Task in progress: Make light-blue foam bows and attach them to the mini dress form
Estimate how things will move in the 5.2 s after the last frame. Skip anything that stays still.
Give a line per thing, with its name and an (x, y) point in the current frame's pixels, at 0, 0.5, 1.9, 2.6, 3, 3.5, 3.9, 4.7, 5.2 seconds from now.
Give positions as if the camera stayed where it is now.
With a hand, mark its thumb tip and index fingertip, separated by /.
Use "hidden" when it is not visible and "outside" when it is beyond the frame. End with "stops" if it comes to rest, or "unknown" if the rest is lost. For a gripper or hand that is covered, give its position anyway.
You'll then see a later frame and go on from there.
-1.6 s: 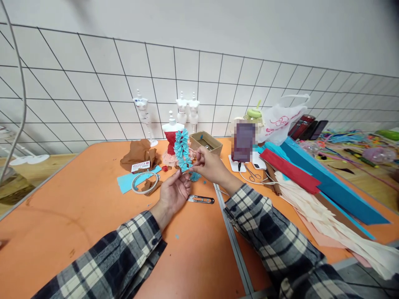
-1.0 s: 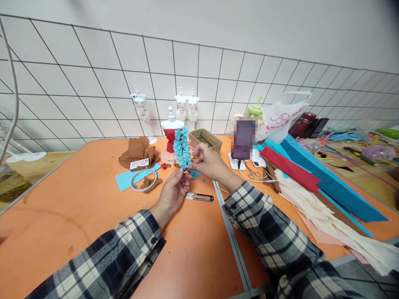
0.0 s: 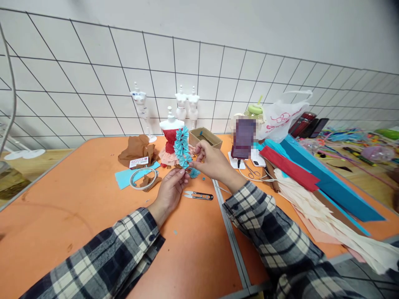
thin white stick: (192, 148) (198, 157) (228, 191) (226, 189) hidden hidden hidden hidden (178, 202)
left hand: (185, 171)/(184, 173) (186, 171)/(186, 168) (153, 195)/(154, 194) (155, 195)/(156, 194) (169, 221)/(181, 208) (176, 226)/(178, 225) (177, 225)/(177, 227) (175, 228)/(173, 236) (170, 211)/(174, 189)
right hand: (191, 164)/(197, 155) (202, 161)/(205, 163) (241, 182)/(245, 188) (233, 194)/(237, 198) (193, 215)/(195, 217) (188, 225)/(191, 227) (186, 227)/(190, 229) (184, 229)/(182, 229) (189, 204)/(209, 173)

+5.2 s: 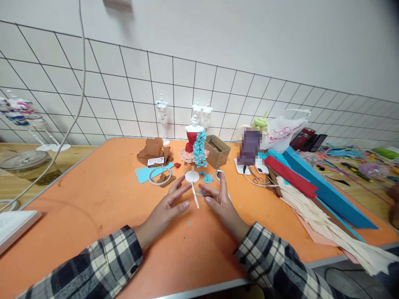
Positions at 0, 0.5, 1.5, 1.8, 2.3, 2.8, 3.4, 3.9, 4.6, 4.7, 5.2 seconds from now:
thin white stick: (195, 195) (208, 194) (228, 191) (232, 192) stops
small piece of white tape: hidden hidden hidden hidden (183, 196) (181, 195) (186, 194) (190, 200) (191, 199) (191, 199) (187, 197)
left hand: (188, 202)/(191, 184) (194, 210)/(196, 189) (189, 206)/(193, 207) (187, 197)/(192, 201) (185, 194)/(187, 199) (181, 195)/(184, 200) (186, 196)/(188, 201) (188, 201)/(191, 206) (191, 203)/(195, 205) (190, 203)/(193, 205) (186, 201)/(188, 204)
right hand: (206, 196)/(221, 173) (213, 192)/(218, 170) (229, 179)/(235, 163) (203, 194)/(197, 187) (194, 201)/(184, 196) (194, 203)/(182, 193) (195, 194)/(190, 190) (192, 198)/(194, 199) (195, 198)/(193, 200) (193, 199)/(192, 200) (192, 201)/(187, 200)

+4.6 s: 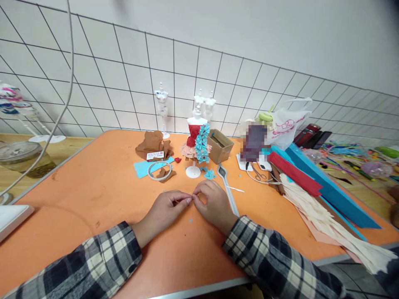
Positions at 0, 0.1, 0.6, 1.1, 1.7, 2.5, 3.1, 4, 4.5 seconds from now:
small piece of white tape: (192, 196) (192, 196) (188, 193) (190, 194) (189, 196) (190, 199) (191, 201) (212, 176) (225, 136)
left hand: (192, 200)/(196, 202) (191, 200)/(194, 202) (187, 197)/(189, 201) (189, 201)/(193, 204) (188, 198)/(190, 202) (186, 202)/(188, 206) (186, 206)/(188, 211) (189, 198)/(193, 198) (190, 195)/(193, 185)
right hand: (196, 194)/(195, 196) (194, 196)/(193, 197) (193, 198)/(188, 197) (194, 198)/(190, 197) (193, 198)/(187, 198) (193, 199)/(191, 200) (194, 200)/(193, 202) (216, 174)/(216, 174) (228, 138)/(225, 136)

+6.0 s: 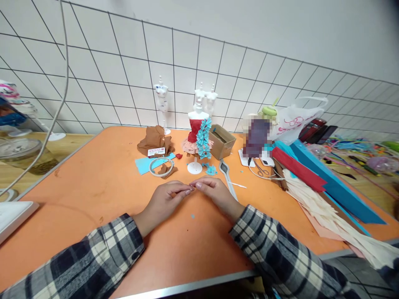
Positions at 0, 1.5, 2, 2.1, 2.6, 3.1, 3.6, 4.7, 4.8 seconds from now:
light-blue foam bow: hidden hidden hidden hidden (211, 170) (215, 168) (197, 188) (192, 198) (192, 197)
left hand: (189, 191)/(194, 192) (189, 199)/(198, 184) (189, 196)/(194, 180) (188, 196)/(194, 178) (188, 196)/(193, 179) (189, 195)/(193, 179) (191, 191)/(189, 177) (193, 198)/(191, 201) (192, 197)/(190, 200)
right hand: (195, 184)/(190, 187) (199, 181)/(198, 182) (211, 177)/(218, 155) (212, 177)/(219, 153) (217, 173)/(222, 152) (220, 170)/(228, 150) (200, 191)/(209, 159) (199, 199)/(193, 171) (198, 198)/(193, 171)

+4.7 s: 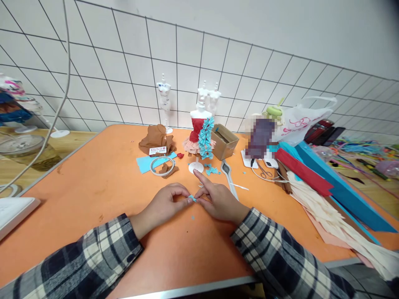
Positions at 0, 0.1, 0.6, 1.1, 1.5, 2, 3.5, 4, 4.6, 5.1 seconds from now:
light-blue foam bow: (193, 199) (193, 197) (186, 191) (186, 190) (185, 189) (191, 193) (187, 186) (184, 188) (185, 188) (188, 186)
left hand: (194, 198)/(191, 202) (193, 198)/(191, 201) (189, 191)/(187, 196) (190, 191)/(189, 195) (190, 189)/(188, 193) (191, 194)/(190, 196) (188, 188)/(188, 189) (187, 189)/(186, 191) (187, 189)/(186, 191) (188, 189)/(187, 188)
right hand: (199, 200)/(194, 171) (199, 199)/(194, 171) (193, 192)/(190, 192) (195, 192)/(189, 190) (196, 193)/(186, 191) (202, 188)/(196, 183) (196, 197)/(185, 188) (198, 198)/(184, 191) stops

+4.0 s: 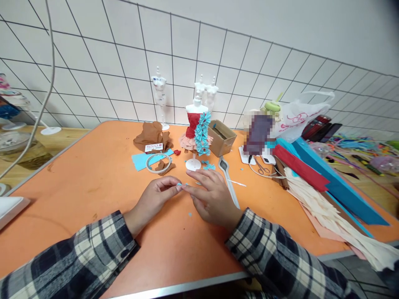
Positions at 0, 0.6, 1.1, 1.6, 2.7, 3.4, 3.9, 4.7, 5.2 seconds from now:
light-blue foam bow: (180, 185) (181, 186) (184, 183) (183, 183) (187, 189) stops
left hand: (183, 187)/(183, 189) (183, 186)/(182, 188) (184, 186)/(184, 186) (185, 185)/(184, 186) (188, 191)/(187, 191) (186, 192)/(189, 175) (192, 193)/(188, 198) (190, 194)/(189, 196) (186, 189)/(185, 192)
right hand: (195, 195)/(181, 188) (197, 193)/(185, 188) (197, 194)/(183, 187) (197, 194)/(185, 186) (196, 188)/(191, 185) (192, 192)/(190, 195) (193, 191)/(191, 194) (191, 190)/(192, 193) (200, 188)/(192, 176)

